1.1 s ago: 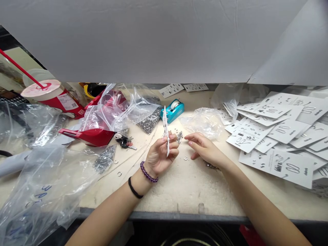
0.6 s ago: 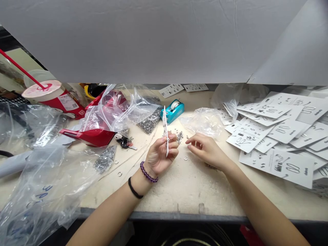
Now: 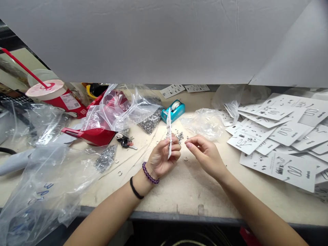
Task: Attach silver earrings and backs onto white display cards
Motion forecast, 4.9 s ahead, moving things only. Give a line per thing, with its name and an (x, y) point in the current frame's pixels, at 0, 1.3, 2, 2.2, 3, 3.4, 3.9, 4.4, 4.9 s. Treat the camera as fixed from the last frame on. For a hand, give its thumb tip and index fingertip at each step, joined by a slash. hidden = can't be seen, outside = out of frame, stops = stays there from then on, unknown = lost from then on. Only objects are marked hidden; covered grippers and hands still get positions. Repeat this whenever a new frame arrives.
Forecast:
white earring display card: (169, 133) (175, 136) (176, 137) (176, 137) (176, 139) (177, 138) (179, 139) (182, 130) (160, 132)
left hand: (171, 141)/(171, 137) (181, 146)/(183, 144) (180, 146)/(182, 143) (180, 146)/(182, 143) (180, 147)/(183, 145) (181, 147)/(182, 143) (183, 147)/(185, 143) (180, 140)/(179, 129) (169, 137)/(176, 135)
right hand: (188, 143)/(186, 146) (185, 146)/(182, 148) (185, 146)/(182, 148) (184, 146)/(182, 148) (183, 149)/(181, 151) (183, 150)/(182, 151) (185, 149)/(183, 152) (198, 137)/(195, 138) (203, 127)/(201, 128)

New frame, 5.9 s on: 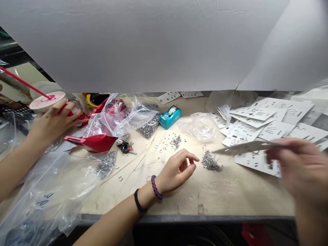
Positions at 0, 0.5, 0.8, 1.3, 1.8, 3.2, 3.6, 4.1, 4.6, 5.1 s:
white earring display card: (202, 140) (254, 145) (291, 149) stops
white earring display card: (169, 97) (169, 97) (169, 97) (169, 97) (169, 97) hidden (187, 104) (188, 132) (183, 134) (183, 130)
left hand: (194, 166)/(198, 163) (189, 165)/(195, 166) (187, 164)/(193, 164) (183, 158)/(186, 158) (180, 152)/(183, 152) unknown

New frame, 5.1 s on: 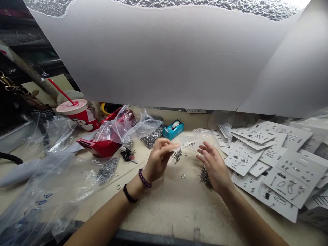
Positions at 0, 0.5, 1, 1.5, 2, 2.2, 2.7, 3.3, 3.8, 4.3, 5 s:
white earring display card: (184, 145) (196, 149) (176, 130) (177, 133) (191, 143) (194, 147) (194, 148) (196, 149) (195, 150) (188, 147) (159, 126)
left hand: (172, 152)/(179, 148) (184, 160)/(186, 150) (173, 145)/(173, 141) (175, 147)/(174, 143) (187, 160)/(187, 152) (191, 165)/(193, 155) (189, 166)/(192, 156) (189, 171)/(194, 159) (191, 171)/(196, 158) (184, 154)/(184, 151) (159, 138)/(160, 138)
right hand: (204, 150)/(201, 144) (205, 151)/(202, 142) (203, 176)/(201, 179) (201, 170)/(201, 172) (199, 161)/(200, 161) (198, 163)/(198, 163) (194, 164)/(193, 163) (196, 164)/(192, 163) (197, 163)/(191, 162) (205, 161)/(202, 150) (182, 159)/(181, 162)

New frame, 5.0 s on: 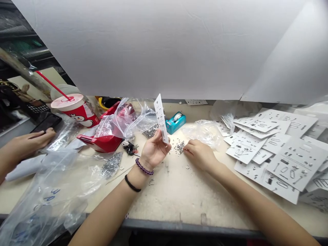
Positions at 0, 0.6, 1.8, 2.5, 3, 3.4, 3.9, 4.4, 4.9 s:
white earring display card: (161, 119) (163, 130) (179, 145) (183, 146) (194, 147) (181, 133) (186, 132) (187, 131) (189, 130)
left hand: (162, 130)/(163, 130) (171, 139)/(173, 135) (183, 151)/(182, 147) (186, 154)/(184, 150) (191, 155)/(194, 145) (177, 140)/(180, 134) (182, 140)/(179, 134) (185, 143)/(178, 137) (185, 146)/(179, 140)
right hand: (186, 150)/(185, 153) (193, 150)/(191, 152) (186, 148)/(183, 151) (183, 149)/(183, 153) (185, 152)/(184, 156) (201, 156)/(198, 159) (201, 157)/(202, 162) (202, 143)/(200, 146) (200, 143)/(199, 146)

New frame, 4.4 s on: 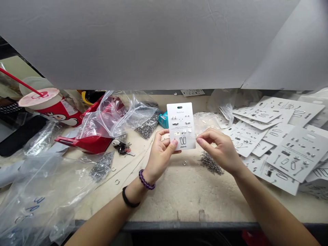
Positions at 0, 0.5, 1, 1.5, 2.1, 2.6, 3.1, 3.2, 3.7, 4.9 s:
white earring display card: (181, 126) (184, 125) (182, 130) (176, 133) (150, 124) (154, 128) (168, 138) (168, 137) (171, 140) (174, 133)
left hand: (179, 140)/(171, 133) (180, 143)/(173, 137) (178, 141)/(174, 137) (185, 146)/(174, 133) (160, 137)/(159, 136) (160, 136)/(160, 136) (174, 149)/(175, 148) (174, 150)/(175, 148) (178, 151)/(181, 150) (182, 146)/(183, 141)
right hand: (198, 139)/(197, 142) (196, 139)/(195, 143) (193, 136)/(190, 133) (187, 145)/(183, 143) (179, 150)/(176, 152) (175, 148)/(174, 152) (178, 149)/(176, 151) (179, 148)/(176, 151) (179, 148)/(176, 150) (183, 146)/(182, 149)

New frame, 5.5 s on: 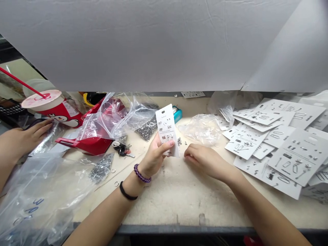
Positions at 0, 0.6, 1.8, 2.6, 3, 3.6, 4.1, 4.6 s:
white earring display card: (168, 131) (165, 141) (187, 154) (191, 153) stops
left hand: (176, 141)/(173, 130) (176, 145)/(180, 148) (187, 148)/(185, 156) (186, 152)/(184, 150) (182, 148)/(183, 152) (181, 148)/(181, 151) (181, 148)/(180, 151) (183, 148)/(179, 153)
right hand: (187, 156)/(186, 160) (197, 145)/(195, 140) (197, 150)/(195, 157) (189, 150)/(189, 140) (195, 141)/(189, 141) (192, 144)/(186, 142) (189, 147)/(185, 142) (189, 148)/(184, 142)

